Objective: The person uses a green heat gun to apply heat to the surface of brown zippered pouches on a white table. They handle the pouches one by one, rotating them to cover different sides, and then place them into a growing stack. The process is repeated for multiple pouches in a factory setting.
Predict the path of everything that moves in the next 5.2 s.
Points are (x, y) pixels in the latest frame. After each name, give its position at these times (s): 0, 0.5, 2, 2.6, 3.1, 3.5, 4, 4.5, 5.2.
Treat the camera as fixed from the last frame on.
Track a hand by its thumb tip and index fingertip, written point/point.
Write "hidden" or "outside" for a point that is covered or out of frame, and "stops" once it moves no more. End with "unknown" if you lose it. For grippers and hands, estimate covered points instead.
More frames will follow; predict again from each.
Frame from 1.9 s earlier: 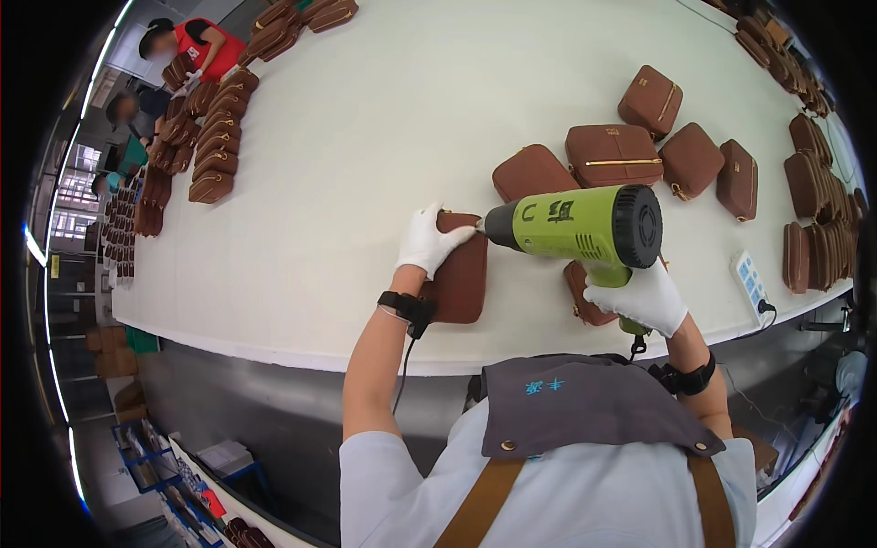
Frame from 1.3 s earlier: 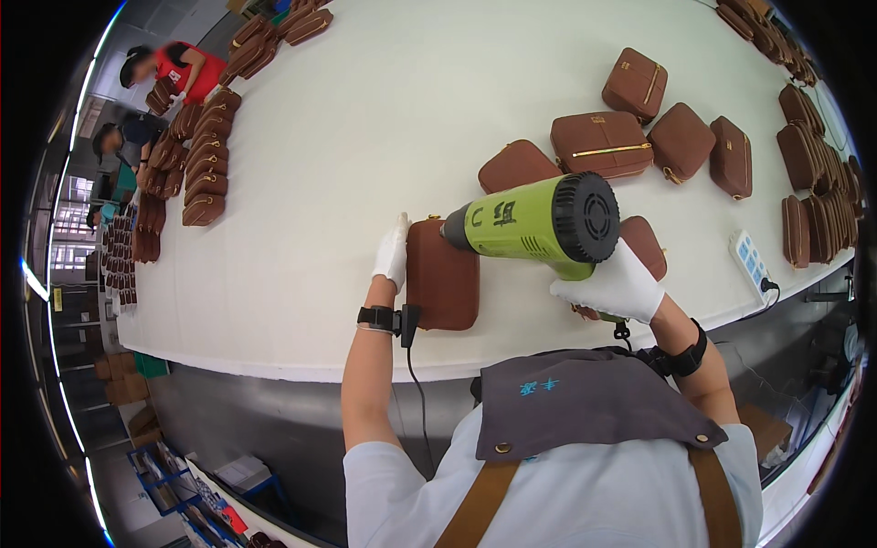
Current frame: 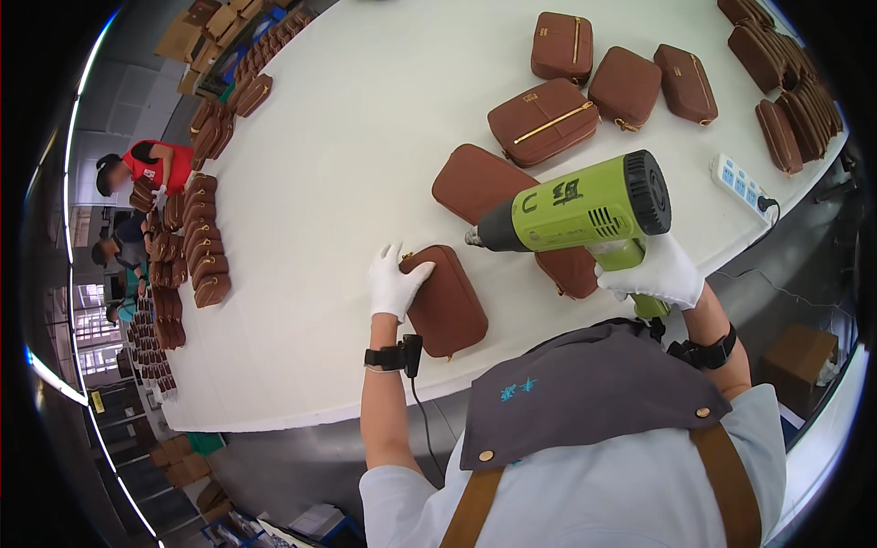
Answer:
green heat gun: (573, 210) (576, 224) (575, 195) (588, 245) (598, 204) (578, 201) (548, 214) (566, 221) (620, 182)
brown zippered pouch: (444, 301) (443, 301) (445, 314) (407, 280) (422, 258) (410, 265) (414, 270) (411, 262) (357, 285)
left hand: (431, 265)/(402, 245) (414, 253)/(389, 255) (402, 305)/(440, 290) (374, 284)/(394, 267) (433, 285)/(374, 248) (422, 305)/(364, 284) (435, 296)/(366, 286) (394, 298)/(412, 284) (376, 283)/(344, 276)
right hand: (606, 284)/(596, 233) (606, 295)/(598, 249) (613, 280)/(603, 229) (626, 315)/(615, 259) (627, 278)/(622, 233) (610, 277)/(603, 239) (587, 287)/(582, 258) (603, 300)/(595, 255) (635, 256)/(635, 221)

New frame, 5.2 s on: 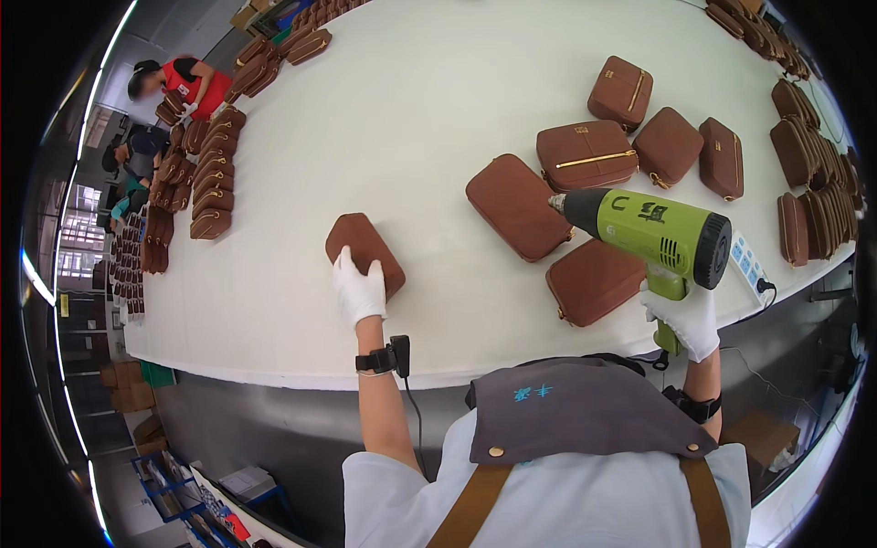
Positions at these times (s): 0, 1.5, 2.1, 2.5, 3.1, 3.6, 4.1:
green heat gun: (647, 229) (626, 261) (654, 272) (645, 295) (652, 308) (628, 314) (640, 241)
brown zippered pouch: (518, 207) (535, 242) (542, 237) (548, 241) (551, 239) (544, 241) (544, 241)
left hand: (384, 260)/(354, 245) (505, 258)/(493, 247) (538, 232)/(513, 207) (547, 250)/(519, 209) (549, 268)/(530, 223) (482, 249)/(480, 242) (490, 245)/(491, 239)
right hand: (642, 297)/(650, 267) (633, 334)/(639, 305) (656, 339)/(662, 314) (655, 361)/(661, 334) (662, 372)/(666, 341) (642, 376)/(650, 330) (646, 309)/(653, 287)

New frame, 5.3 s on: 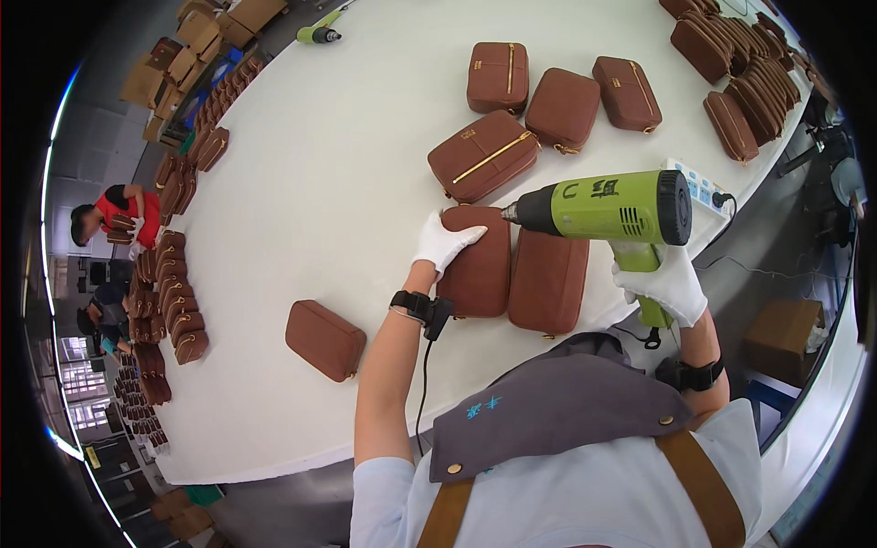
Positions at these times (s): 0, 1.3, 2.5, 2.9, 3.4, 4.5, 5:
green heat gun: (600, 207) (529, 281) (507, 287) (479, 283) (510, 286) (546, 297) (541, 291)
brown zippered pouch: (474, 262) (429, 285) (437, 281) stops
left hand: (481, 224)/(452, 215) (418, 317)/(391, 299) (394, 315)/(392, 300) (384, 313)/(397, 305) (394, 295)/(397, 294) (458, 338)/(421, 280) (453, 300)/(421, 274)
right hand: (622, 277)/(623, 240) (570, 339)/(562, 302) (547, 338)/(539, 304) (525, 332)/(521, 306) (558, 335)/(548, 300) (588, 352)/(580, 317) (580, 346)/(574, 312)

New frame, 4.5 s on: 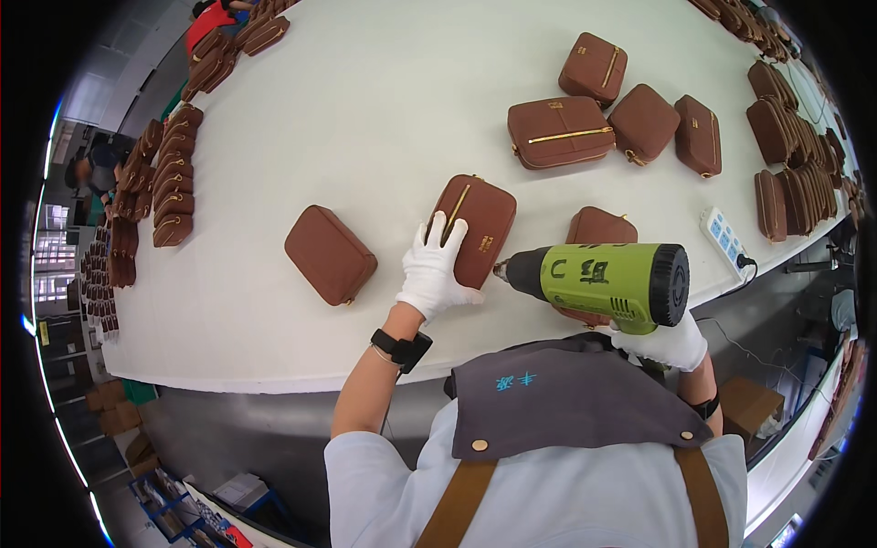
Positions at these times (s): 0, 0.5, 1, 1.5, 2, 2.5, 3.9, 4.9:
green heat gun: (593, 278) (593, 271) (583, 289) (603, 254) (598, 226) (609, 197) (611, 239) (607, 223)
brown zippered pouch: (473, 230) (468, 228) (467, 231) (468, 229) (464, 232) (480, 238) (490, 277) (483, 276)
left hand: (475, 294)/(459, 223) (483, 254)/(460, 217) (440, 252)/(431, 235) (470, 257)/(452, 235) (428, 230)/(414, 219) (506, 188)/(481, 186) (488, 222)/(479, 225) (462, 210)/(462, 221)
right hand: (618, 344)/(618, 309) (613, 336)/(616, 302) (609, 355)/(609, 310) (617, 322)/(622, 293) (614, 291)/(619, 266) (625, 265)/(628, 237) (632, 309)/(633, 280) (625, 292)/(626, 263)

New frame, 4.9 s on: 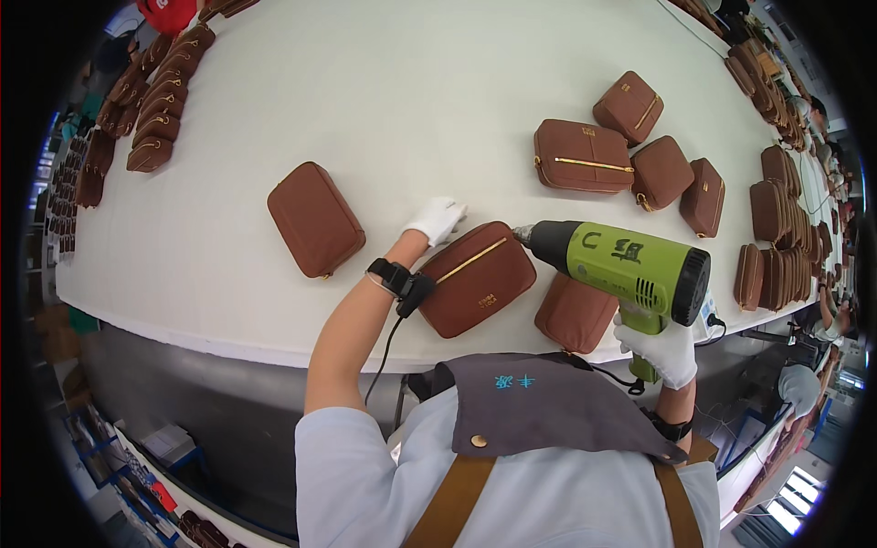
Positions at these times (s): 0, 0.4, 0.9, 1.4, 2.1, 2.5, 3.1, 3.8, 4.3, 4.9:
green heat gun: (618, 260) (602, 262) (580, 278) (609, 255) (663, 288) (656, 271) (625, 282) (613, 270) (632, 277) (630, 271)
brown zippered pouch: (474, 279) (474, 279) (466, 272) (467, 274) (508, 209) (472, 217) (446, 234) (429, 244) (410, 279) (430, 276)
left hand: (464, 205)/(459, 216) (431, 230)/(433, 243) (431, 255)/(432, 252) (481, 232)/(469, 217) (474, 240)/(472, 173) (426, 241)/(422, 181) (401, 245)/(374, 204) (389, 264)/(379, 256) (355, 300)/(368, 285) (387, 281)/(366, 264)
right hand: (619, 330)/(625, 302) (606, 335)/(612, 306) (589, 353)/(601, 315) (617, 327)/(621, 300) (657, 355)/(670, 311) (655, 340)/(663, 294) (640, 345)/(638, 310) (627, 330)/(625, 296) (645, 338)/(644, 293) (642, 340)/(641, 294)

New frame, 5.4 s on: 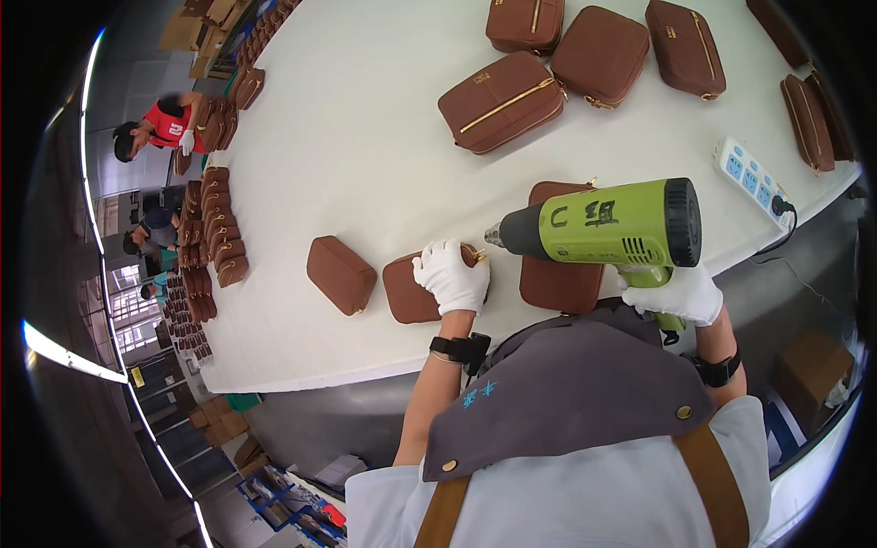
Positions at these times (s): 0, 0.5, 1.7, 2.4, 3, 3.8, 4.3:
green heat gun: (596, 225) (586, 231) (609, 230) (561, 226) (557, 229) (583, 221) (584, 217)
brown zippered pouch: (432, 285) (444, 283) (421, 277) (418, 259) stops
left hand: (480, 260)/(464, 250) (429, 262)/(408, 247) (381, 306)/(387, 280) (421, 291)/(370, 259) (418, 290)/(366, 261) (408, 257)/(375, 241) (406, 283)/(408, 270)
right hand: (630, 297)/(626, 249) (622, 303)/(615, 259) (633, 319)/(640, 241) (597, 307)/(594, 242) (601, 310)/(594, 242) (613, 301)/(614, 244) (613, 295)/(616, 241)

